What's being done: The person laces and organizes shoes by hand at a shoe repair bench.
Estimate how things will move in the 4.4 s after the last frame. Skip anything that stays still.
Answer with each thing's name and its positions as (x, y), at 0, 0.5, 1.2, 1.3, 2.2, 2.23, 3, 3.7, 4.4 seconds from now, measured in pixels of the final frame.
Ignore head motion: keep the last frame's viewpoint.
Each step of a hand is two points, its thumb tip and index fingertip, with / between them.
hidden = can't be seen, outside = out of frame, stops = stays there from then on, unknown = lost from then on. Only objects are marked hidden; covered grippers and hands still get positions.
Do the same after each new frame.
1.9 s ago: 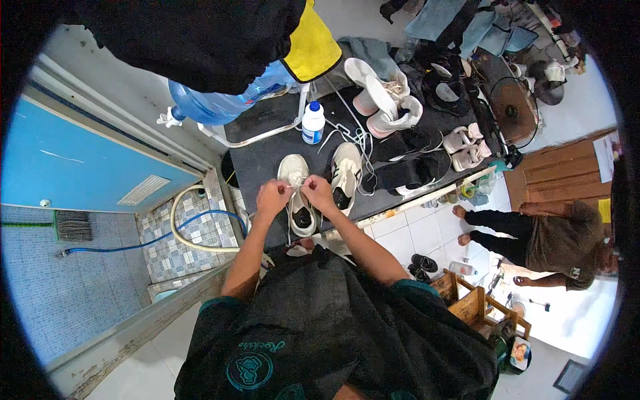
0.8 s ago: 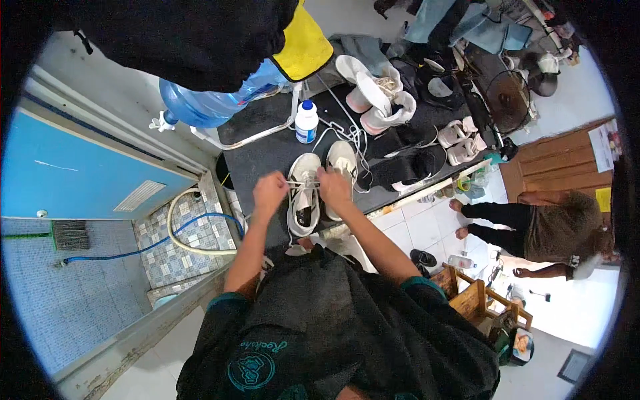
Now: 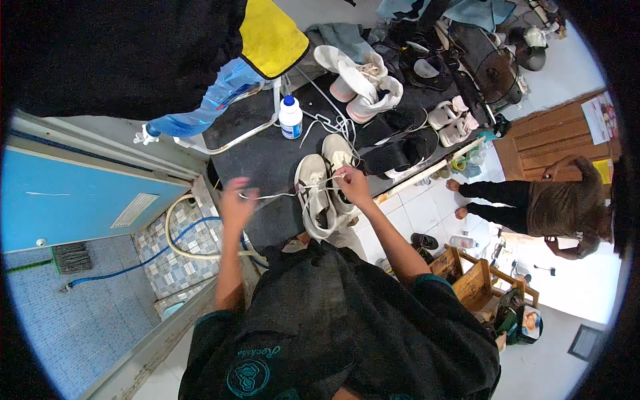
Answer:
cream sneaker with black stripes: (315, 196) (305, 191) (301, 202) (303, 204) (286, 193) stops
white shoelace: (305, 188) (299, 191) (300, 206) (302, 208) (288, 186) (287, 186) (283, 192) (287, 184) (283, 180)
left hand: (256, 194)/(248, 180) (286, 196)/(294, 177) (277, 204)/(282, 182) (277, 205)/(283, 184) (274, 205)/(278, 192) (275, 205)/(279, 194) (282, 198)/(279, 192) (280, 191)/(279, 182) (278, 182)/(274, 179)
right hand: (339, 180)/(339, 178) (343, 191)/(344, 179) (347, 227)/(346, 223) (354, 226)/(352, 222) (327, 210)/(329, 200) (317, 203)/(320, 195) (286, 178)/(286, 172) (293, 177)/(295, 173) (292, 182)/(293, 178)

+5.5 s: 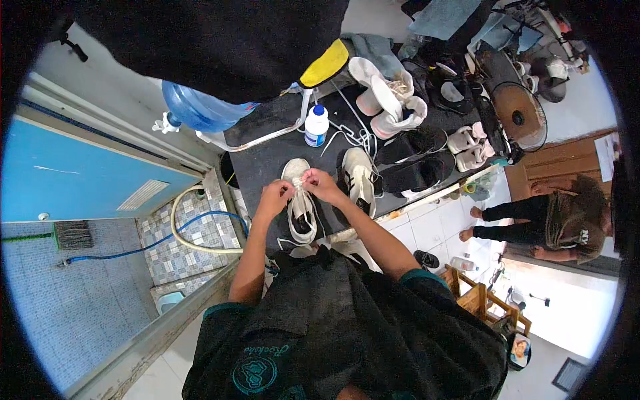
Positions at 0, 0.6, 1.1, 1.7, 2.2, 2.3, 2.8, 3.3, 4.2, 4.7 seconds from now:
left hand: (293, 192)/(291, 189) (297, 191)/(294, 185) (289, 187)/(284, 188) (227, 193)/(222, 189) (224, 190)/(222, 187) (227, 184)/(225, 181) (236, 170)/(234, 170) (296, 195)/(295, 187) (292, 193)/(290, 180) (301, 202)/(298, 187)
right hand: (303, 184)/(305, 182) (307, 186)/(309, 180) (318, 184)/(316, 178) (370, 180)/(370, 174) (380, 178)/(384, 179) (378, 173)/(377, 181) (386, 188)/(394, 188) (310, 195)/(315, 181) (311, 180)/(313, 176) (311, 184)/(314, 184)

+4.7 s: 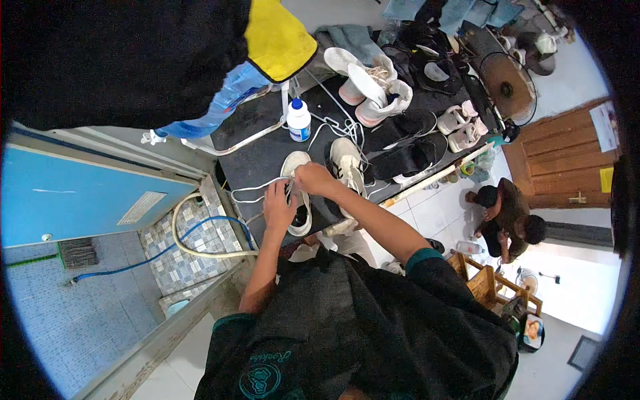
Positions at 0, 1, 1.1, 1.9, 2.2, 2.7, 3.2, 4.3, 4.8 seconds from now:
cream sneaker with black stripes: (298, 195) (293, 200) (292, 203) (290, 215) stops
white shoelace: (280, 181) (315, 152) (335, 138) (293, 203) (287, 174) (423, 221) (427, 275) (490, 134) (529, 135)
white shoelace: (343, 129) (343, 129) (343, 129) (343, 129) (343, 129) (343, 129) (341, 128) (444, 145) (498, 122)
left hand: (293, 197)/(287, 183) (280, 211)/(284, 193) (278, 213)/(282, 196) (282, 204)/(284, 190) (287, 204)/(285, 196) (292, 205)/(292, 196) (313, 141)/(312, 134) (531, 92)/(533, 62) (499, 207)/(485, 209)
right hand: (301, 178)/(304, 179) (348, 106)/(349, 99) (406, 68)/(410, 66) (293, 192)/(296, 184) (283, 173)/(286, 177) (492, 209)/(476, 214) (494, 287)/(478, 291) (501, 95)/(475, 100) unknown

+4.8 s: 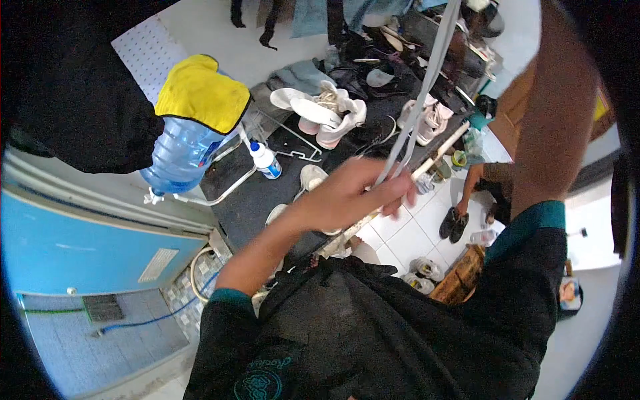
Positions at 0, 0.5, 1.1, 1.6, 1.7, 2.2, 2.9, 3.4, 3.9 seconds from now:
white shoelace: (425, 95) (361, 92) (383, 169) (354, 256) (350, 261) (331, 216) (291, 306) (332, 345) (348, 237)
white shoelace: (420, 100) (354, 95) (378, 172) (355, 255) (351, 260) (332, 213) (291, 306) (333, 347) (348, 236)
left hand: (404, 180)/(408, 189) (211, 190)/(222, 216) (211, 242)/(213, 265) (326, 202)/(346, 210) (327, 206)/(345, 213) (328, 222)/(339, 233) (319, 329)/(323, 325) (330, 351)/(339, 339) (346, 258)/(354, 263)

